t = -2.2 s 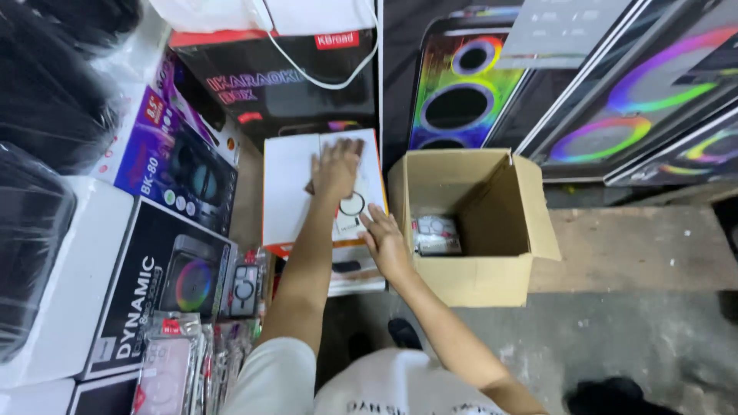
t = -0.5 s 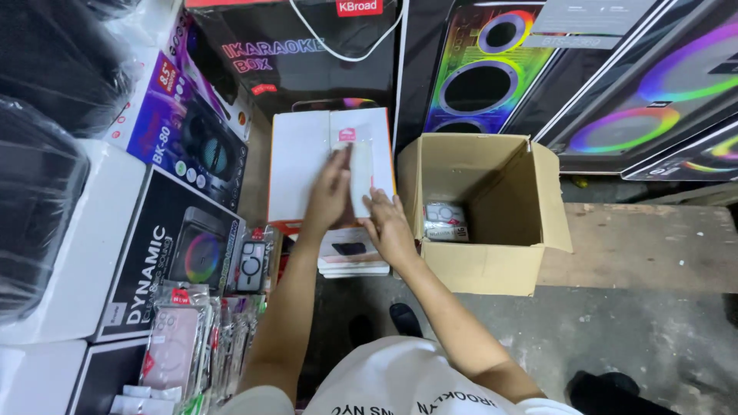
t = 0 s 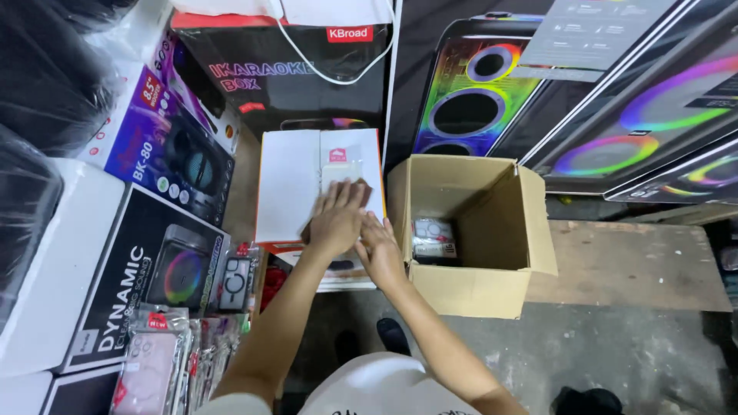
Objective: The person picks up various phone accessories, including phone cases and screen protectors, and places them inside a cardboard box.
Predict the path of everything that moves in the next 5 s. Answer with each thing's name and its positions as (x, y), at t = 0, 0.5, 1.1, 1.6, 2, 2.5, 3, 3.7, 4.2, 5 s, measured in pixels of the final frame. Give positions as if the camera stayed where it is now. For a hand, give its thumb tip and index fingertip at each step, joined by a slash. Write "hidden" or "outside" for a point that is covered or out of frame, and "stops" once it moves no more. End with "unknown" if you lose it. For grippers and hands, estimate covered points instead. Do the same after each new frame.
brown cleaning cloth: (338, 210) (340, 209) (292, 225) (331, 176) (343, 192) (293, 198) stops
packaged white phone case: (343, 188) (340, 194) (335, 198) (345, 198) (346, 202) (344, 201) (371, 212) (442, 220) (431, 203) (441, 227)
left hand: (359, 209)/(359, 184) (354, 212)/(349, 186) (298, 208)/(290, 195) (356, 173)/(353, 153) (365, 187)/(365, 167) (313, 187)/(305, 168) (371, 219)/(344, 192) (470, 244)/(449, 224) (467, 202)/(442, 204) (458, 217)/(449, 225)
right hand: (351, 243)/(354, 225) (350, 248)/(352, 226) (334, 249)/(327, 218) (358, 246)/(364, 224) (354, 249)/(361, 227) (360, 245)/(369, 221) (415, 253)/(413, 230) (491, 225)/(473, 200) (474, 191)/(456, 183) (465, 186)/(452, 181)

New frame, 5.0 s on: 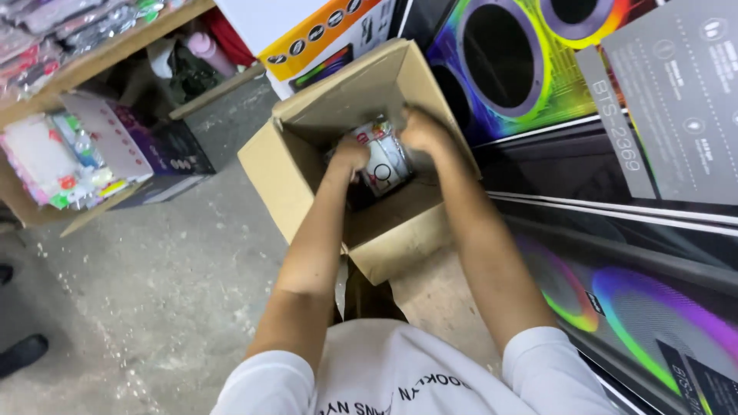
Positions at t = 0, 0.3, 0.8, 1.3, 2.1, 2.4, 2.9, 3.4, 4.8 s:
left hand: (370, 151)/(362, 150) (348, 133)/(357, 118) (161, 21)/(153, 12) outside outside outside outside outside outside
right hand: (400, 131)/(405, 117) (409, 134)/(414, 103) (227, 41)/(237, 23) (215, 15)/(226, 27) outside outside outside (255, 4)/outside outside

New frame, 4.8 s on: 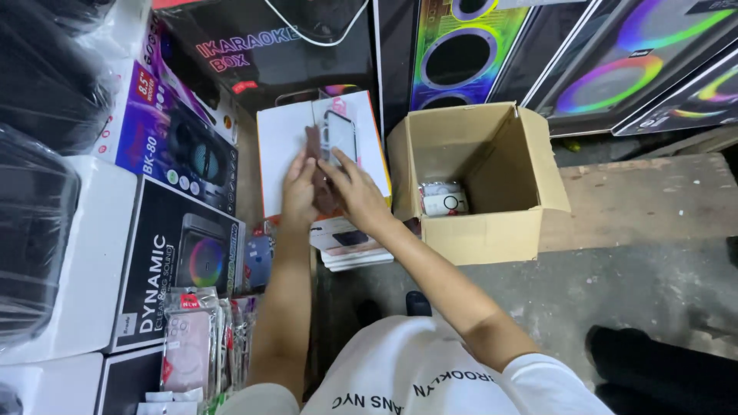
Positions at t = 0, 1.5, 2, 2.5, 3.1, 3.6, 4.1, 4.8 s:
brown cleaning cloth: (318, 171) (344, 164) (321, 165) (327, 141) (343, 169) (341, 173) (325, 187) (322, 162)
packaged black-rimmed clear phone case: (339, 141) (350, 154) (341, 161) (343, 158) (332, 159) (332, 160) (343, 160) (347, 163)
left hand: (309, 159)/(305, 143) (343, 175)/(344, 153) (327, 163)/(323, 143) (347, 137)/(349, 123) (354, 165)/(353, 147) (354, 176)/(349, 153) (318, 176)/(316, 160) (340, 161)/(346, 140)
right hand: (339, 186)/(324, 161) (355, 192)/(354, 169) (355, 199)/(358, 178) (360, 191)/(360, 174) (363, 190)/(363, 172) (363, 193)/(361, 175) (327, 196)/(318, 172) (355, 202)/(356, 178)

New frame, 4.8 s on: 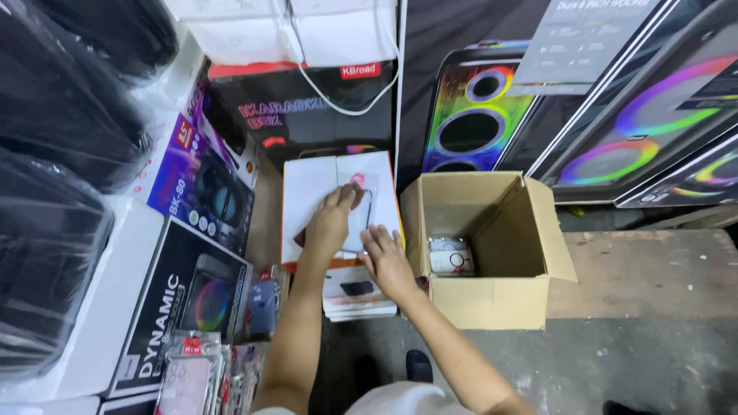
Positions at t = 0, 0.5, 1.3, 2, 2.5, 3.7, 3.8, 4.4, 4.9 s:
brown cleaning cloth: (331, 213) (342, 213) (344, 229) (333, 240) (347, 218) (338, 200) (344, 206) (362, 223) (344, 250)
left hand: (348, 214)/(356, 194) (364, 210)/(358, 191) (364, 227)/(360, 209) (331, 231)/(332, 221) (361, 208)/(354, 191) (360, 183)/(357, 179) (362, 194)/(356, 183) (380, 234)/(376, 206) (338, 230)/(339, 214)
right hand: (359, 255)/(362, 232) (357, 254)/(361, 234) (361, 259)/(361, 238) (339, 255)/(327, 236) (367, 257)/(371, 240) (369, 255)/(374, 236) (369, 257)/(374, 238) (373, 259)/(376, 240) (350, 249)/(347, 221)

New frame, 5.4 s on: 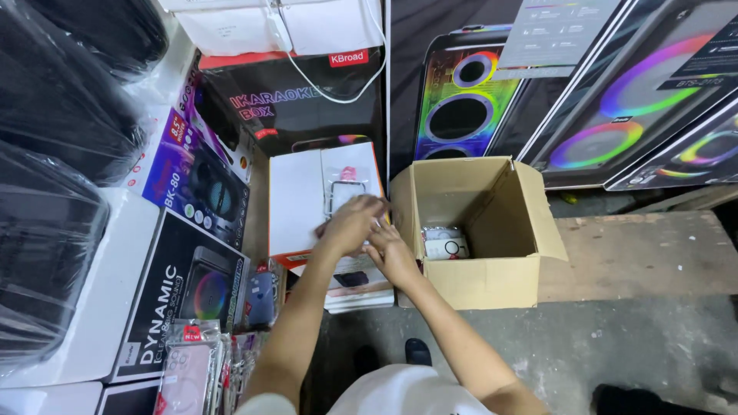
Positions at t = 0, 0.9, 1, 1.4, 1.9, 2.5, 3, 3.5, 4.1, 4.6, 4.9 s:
brown cleaning cloth: (354, 218) (350, 202) (348, 220) (359, 217) (306, 208) (338, 202) (344, 189) (343, 193) (357, 231) (351, 208) (339, 202)
packaged black-rimmed clear phone case: (347, 203) (358, 203) (355, 200) (364, 195) (353, 210) (357, 206) (361, 205) (361, 210) (367, 202) (349, 202) (356, 212)
left hand: (370, 213)/(381, 195) (367, 203)/(367, 183) (365, 222)/(368, 202) (353, 213)/(357, 192) (305, 196)/(299, 182) (359, 197)/(353, 177) (365, 181)/(354, 167) (364, 184)/(352, 169) (354, 212)/(352, 198) (366, 201)/(370, 184) (359, 192)/(353, 173)
right hand: (362, 247)/(360, 229) (367, 242)/(368, 222) (365, 243)/(367, 224) (363, 239)/(358, 212) (344, 252)/(347, 218) (352, 248)/(376, 207) (352, 246)/(391, 200) (350, 248)/(391, 202) (365, 237)/(384, 196) (362, 246)/(365, 224) (361, 247)/(366, 221)

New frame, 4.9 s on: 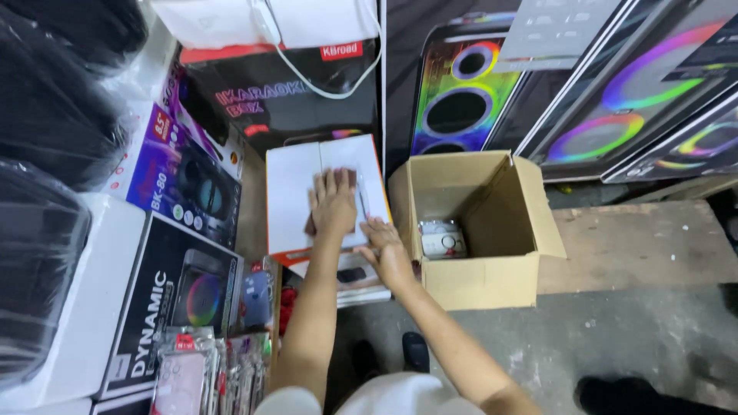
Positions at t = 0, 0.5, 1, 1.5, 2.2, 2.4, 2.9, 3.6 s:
brown cleaning cloth: (332, 198) (333, 178) (367, 212) (312, 193) (353, 202) (357, 177) (361, 181) (300, 197)
packaged black-rimmed clear phone case: (351, 210) (351, 201) (371, 202) (360, 204) (371, 198) (370, 199) (370, 201) (372, 206)
left hand: (354, 188)/(347, 167) (352, 173)/(342, 153) (364, 210)/(357, 185) (321, 195)/(309, 169) (373, 203)/(375, 182) (380, 177)/(376, 157) (384, 179)/(385, 161) (322, 188)/(310, 169)
right hand: (355, 245)/(360, 219) (354, 245)/(382, 203) (371, 235)/(389, 197) (352, 250)/(352, 228) (363, 241)/(370, 223) (363, 241)/(371, 227) (364, 241)/(373, 222) (374, 238)/(388, 233)

